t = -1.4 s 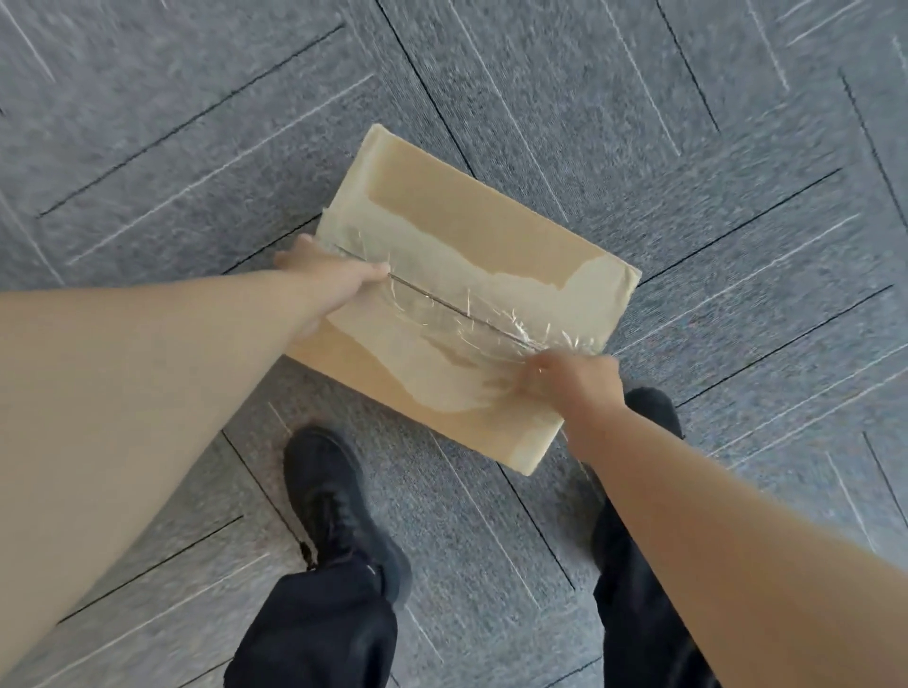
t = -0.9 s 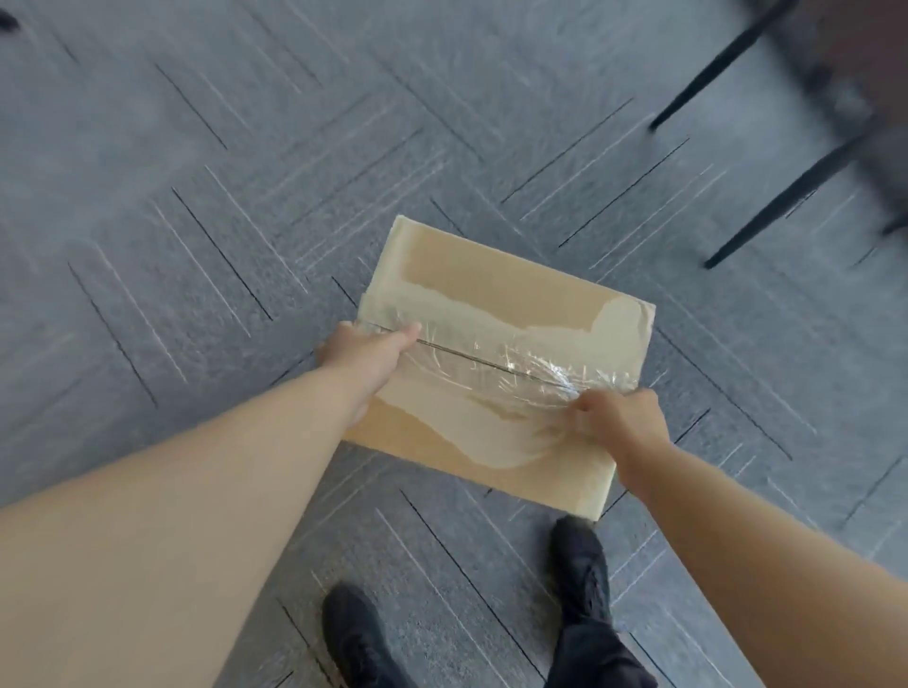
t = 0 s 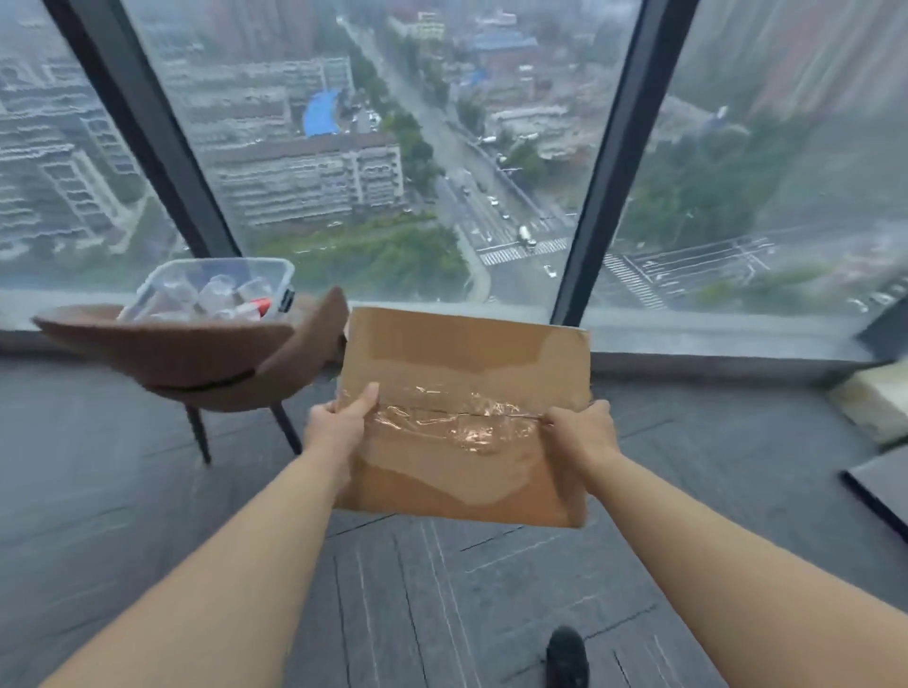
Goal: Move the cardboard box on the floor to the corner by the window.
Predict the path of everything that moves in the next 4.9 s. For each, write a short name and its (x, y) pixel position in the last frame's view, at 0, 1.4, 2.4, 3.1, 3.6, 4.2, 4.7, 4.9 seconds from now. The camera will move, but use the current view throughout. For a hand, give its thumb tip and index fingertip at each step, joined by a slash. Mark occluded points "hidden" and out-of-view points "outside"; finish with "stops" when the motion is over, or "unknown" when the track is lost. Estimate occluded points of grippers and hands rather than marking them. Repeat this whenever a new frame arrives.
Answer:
taped cardboard box: (463, 416) outside outside outside stops
left hand: (384, 374)/(364, 401) (887, 291)/(871, 293) outside/(906, 320) outside outside outside outside outside
right hand: (550, 414)/(575, 411) outside outside outside outside outside outside outside

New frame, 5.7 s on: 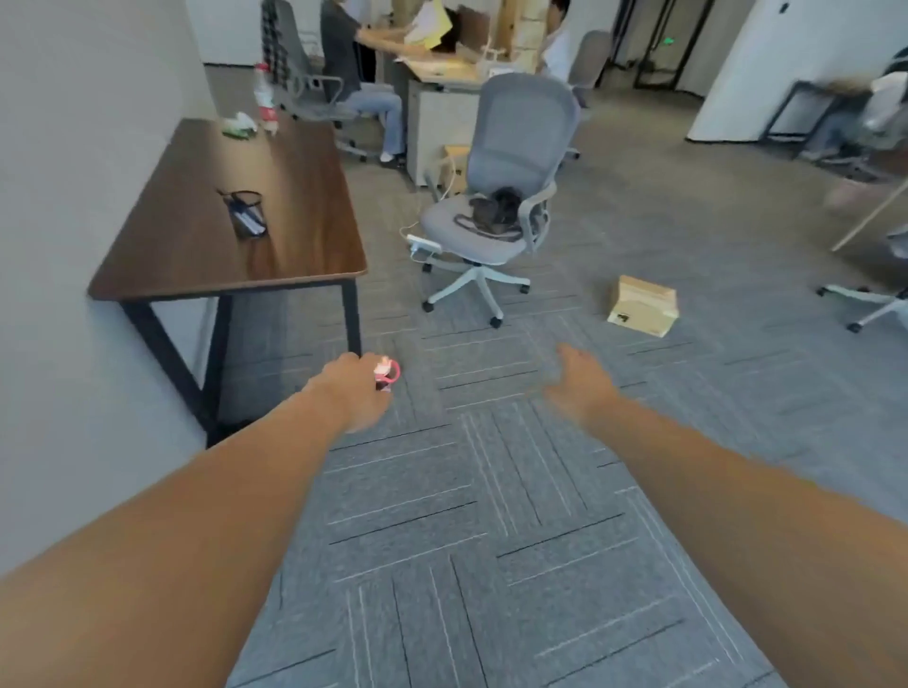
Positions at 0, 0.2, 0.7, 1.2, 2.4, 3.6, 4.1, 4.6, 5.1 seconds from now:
taped cardboard box: (644, 305) (644, 305) (644, 305) (644, 305) (644, 305) (664, 228) (672, 131) (667, 168) (694, 278)
left hand: (388, 391)/(377, 370) (559, 339)/(546, 308) (675, 269)/(666, 254) (725, 232)/(716, 224) (662, 273)/(648, 271) (652, 205)/(644, 212) (665, 119)/(666, 124) (696, 158)/(697, 167) (763, 288)/(781, 292)
right hand: (551, 383)/(556, 345) (692, 368)/(707, 343) (780, 312)/(791, 301) (801, 259)/(807, 256) (695, 283)/(693, 286) (693, 218)/(692, 219) (703, 117)/(702, 114) (674, 139)/(677, 136) (671, 224)/(675, 214)

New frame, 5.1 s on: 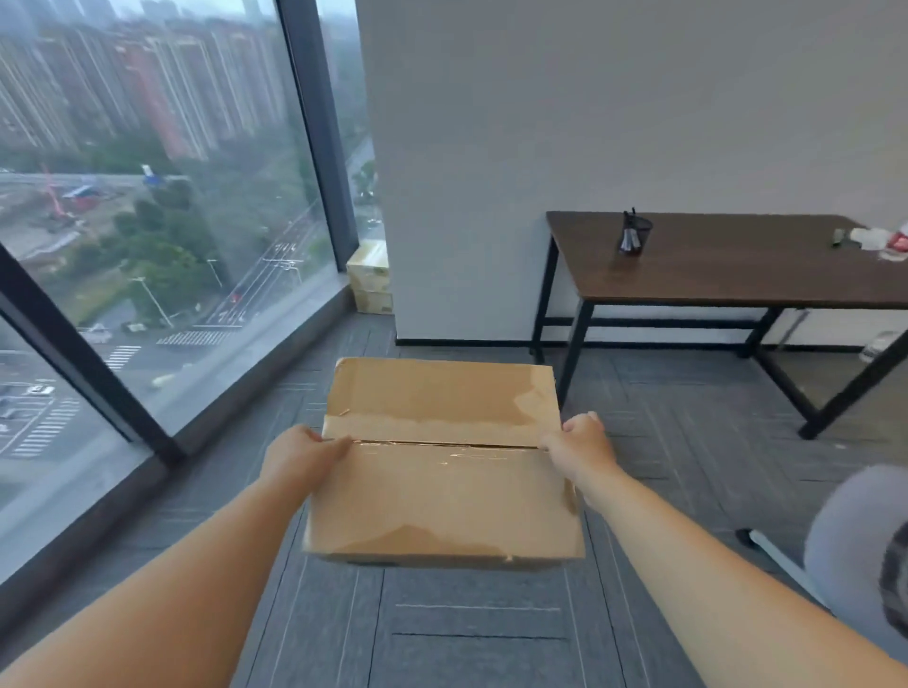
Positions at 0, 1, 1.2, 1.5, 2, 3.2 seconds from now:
taped cardboard box: (444, 458) (333, 275) (326, 249) (323, 232) (329, 221) (369, 237)
left hand: (348, 434)/(328, 451) (281, 267)/(275, 276) (282, 246)/(277, 253) (290, 230)/(284, 245) (305, 211)/(303, 221) (355, 238)/(358, 246)
right hand: (547, 443)/(560, 442) (371, 233)/(374, 228) (358, 212)/(362, 209) (348, 190)/(349, 187) (347, 189)/(349, 191) (370, 211)/(371, 211)

